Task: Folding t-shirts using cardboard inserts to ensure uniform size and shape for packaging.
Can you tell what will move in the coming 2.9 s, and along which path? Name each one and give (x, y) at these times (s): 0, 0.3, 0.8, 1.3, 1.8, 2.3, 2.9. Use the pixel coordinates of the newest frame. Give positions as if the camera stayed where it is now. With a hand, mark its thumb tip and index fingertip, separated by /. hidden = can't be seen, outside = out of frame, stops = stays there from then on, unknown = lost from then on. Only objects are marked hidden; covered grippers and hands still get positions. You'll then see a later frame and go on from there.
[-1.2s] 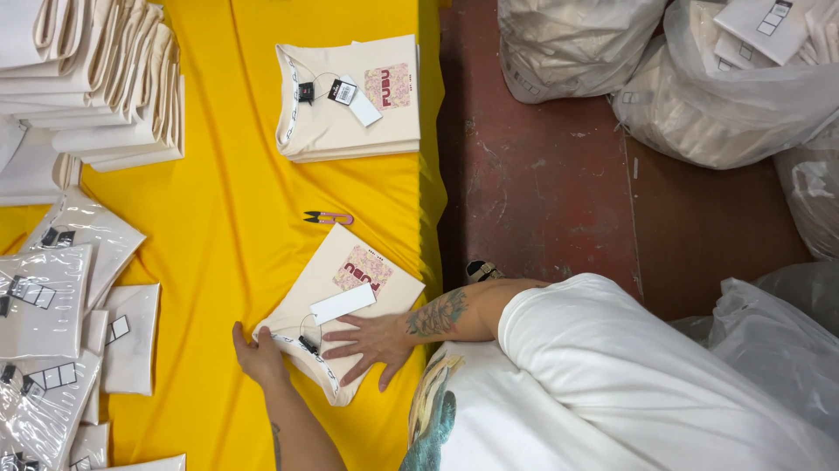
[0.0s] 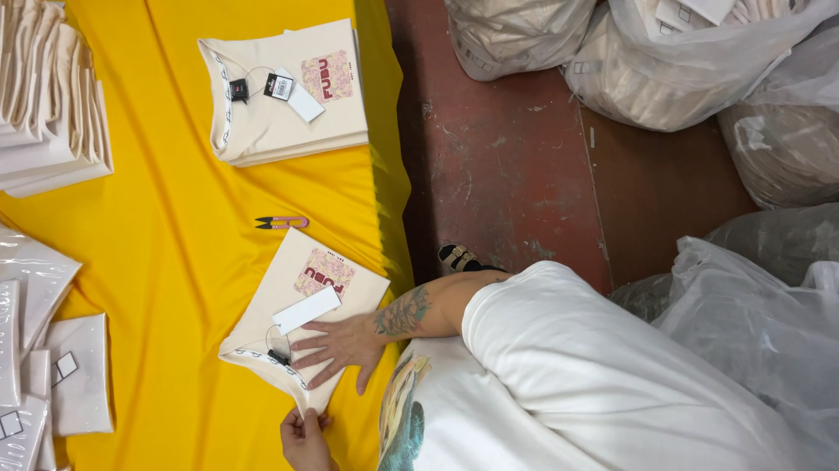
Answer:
folded cream FUBU t-shirt with tags: (307, 314) (308, 316) (308, 314) (310, 316) (309, 317) (311, 316) (230, 205)
left hand: (308, 409)/(303, 409) (316, 411)/(318, 415) (321, 404)/(325, 408) (314, 406)/(319, 411) (314, 407)/(315, 414) (310, 394)/(314, 409) (206, 285)/(178, 288)
right hand: (362, 396)/(308, 389) (361, 397)/(308, 389) (362, 396)/(310, 389) (363, 397)/(311, 390) (343, 398)/(294, 389) (329, 258)/(331, 240) (297, 153)/(284, 134)

